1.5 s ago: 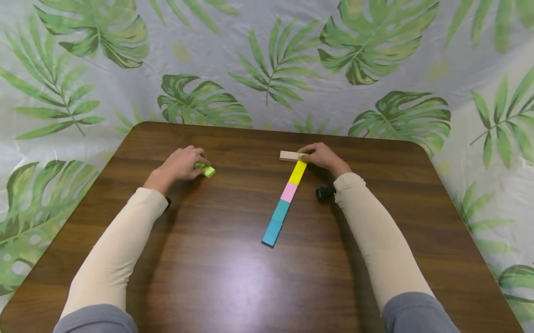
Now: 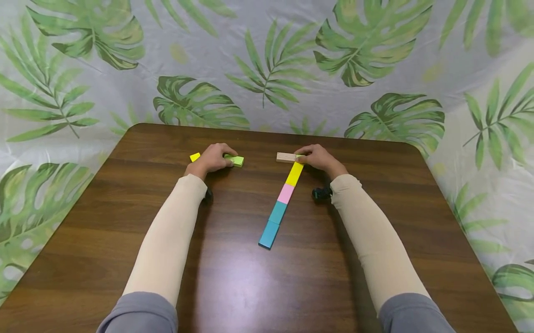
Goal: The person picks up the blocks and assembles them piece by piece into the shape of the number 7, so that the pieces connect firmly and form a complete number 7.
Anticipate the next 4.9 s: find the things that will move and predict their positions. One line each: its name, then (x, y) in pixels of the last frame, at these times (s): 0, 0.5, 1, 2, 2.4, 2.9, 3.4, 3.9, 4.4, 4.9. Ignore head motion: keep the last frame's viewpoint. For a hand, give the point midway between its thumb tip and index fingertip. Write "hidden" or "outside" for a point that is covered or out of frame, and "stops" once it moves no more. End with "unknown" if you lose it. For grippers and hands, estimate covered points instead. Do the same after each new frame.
light green rectangular block: (234, 160) (247, 158) (258, 156) (269, 156) stops
left hand: (240, 159) (252, 157) (263, 155) (273, 155) (274, 154) (234, 141) (202, 149) (204, 156) stops

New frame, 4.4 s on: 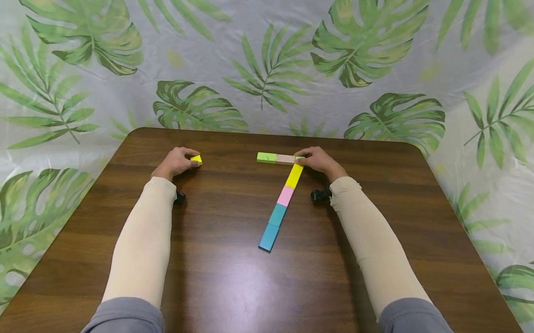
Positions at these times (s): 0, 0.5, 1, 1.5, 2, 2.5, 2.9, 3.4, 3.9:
small yellow square block: (196, 160) (196, 160) (201, 159) (208, 158) (222, 157) (235, 157) (244, 158) (248, 157) (252, 157)
left hand: (204, 159) (203, 159) (209, 158) (215, 156) (229, 157) (241, 157) (250, 157) (254, 157) (258, 156)

